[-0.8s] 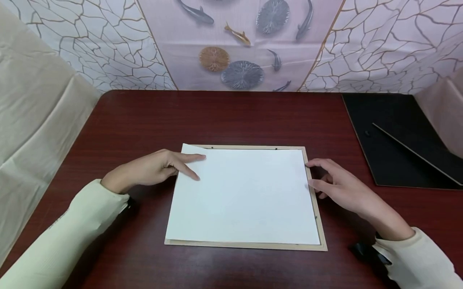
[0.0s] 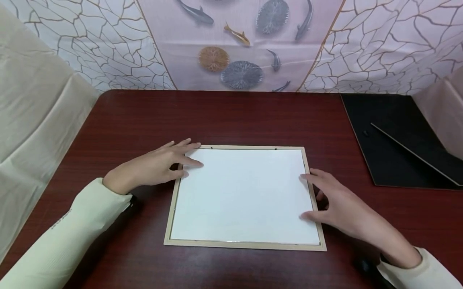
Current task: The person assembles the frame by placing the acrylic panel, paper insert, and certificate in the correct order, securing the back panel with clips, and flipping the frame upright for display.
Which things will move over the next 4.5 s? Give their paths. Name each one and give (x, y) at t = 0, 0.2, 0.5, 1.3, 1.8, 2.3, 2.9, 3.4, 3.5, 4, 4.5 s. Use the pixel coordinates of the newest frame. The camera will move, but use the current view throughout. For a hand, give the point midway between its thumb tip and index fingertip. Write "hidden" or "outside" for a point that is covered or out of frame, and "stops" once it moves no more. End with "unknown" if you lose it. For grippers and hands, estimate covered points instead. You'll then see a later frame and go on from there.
white paper sheet: (244, 193) (243, 194) (244, 192) (249, 181) (243, 163) (244, 155) (244, 153) (247, 152) (246, 150) (242, 146) (241, 146)
light wooden picture frame: (244, 195) (244, 195) (244, 193) (249, 181) (243, 164) (244, 156) (244, 153) (247, 153) (246, 151) (242, 147) (242, 148)
left hand: (199, 170) (200, 176) (198, 180) (202, 187) (205, 179) (213, 180) (216, 188) (222, 200) (221, 199) (220, 193) (218, 189)
right hand: (303, 195) (305, 202) (306, 190) (298, 155) (295, 147) (287, 172) (290, 159) (293, 150) (293, 148) (288, 144) (329, 145)

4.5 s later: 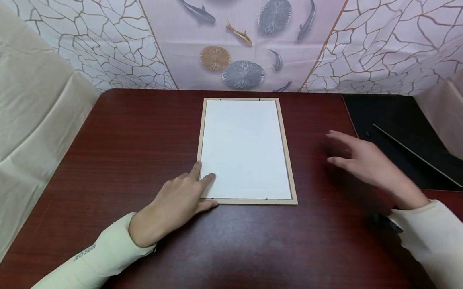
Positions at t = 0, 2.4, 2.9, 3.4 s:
black back panel with stand: (405, 140) hidden (381, 133) (322, 134)
left hand: (219, 189) (219, 188) (215, 191) (206, 190)

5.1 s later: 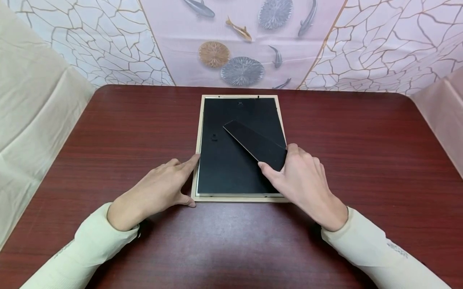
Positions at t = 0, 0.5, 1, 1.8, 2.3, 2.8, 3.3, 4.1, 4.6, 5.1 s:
right hand: (279, 164) (276, 163) (274, 162) (277, 167) (284, 191) (280, 179) stops

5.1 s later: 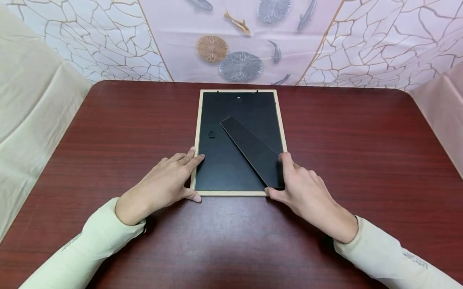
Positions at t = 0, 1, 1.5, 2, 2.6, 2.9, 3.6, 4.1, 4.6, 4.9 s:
right hand: (279, 174) (279, 178) (279, 179) (279, 178) (289, 177) (290, 180) (289, 187) stops

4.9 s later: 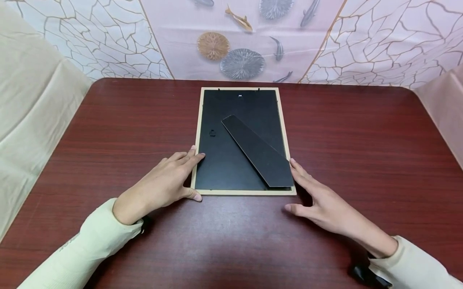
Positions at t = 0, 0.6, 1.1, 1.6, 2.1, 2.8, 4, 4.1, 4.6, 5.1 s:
right hand: (289, 185) (289, 185) (294, 184) (293, 122) (285, 107) (282, 108) (279, 111) (280, 111) (277, 96) (270, 96)

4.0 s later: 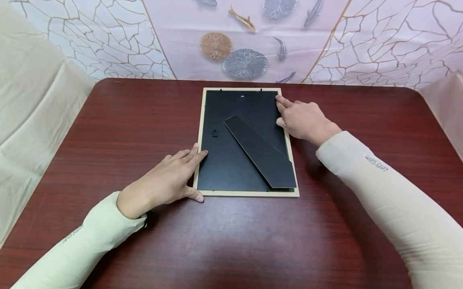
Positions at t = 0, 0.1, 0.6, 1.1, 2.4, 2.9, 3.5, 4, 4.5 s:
right hand: (282, 112) (282, 112) (280, 96) (273, 97) (273, 100) (273, 102) (239, 96) (233, 96) (234, 97)

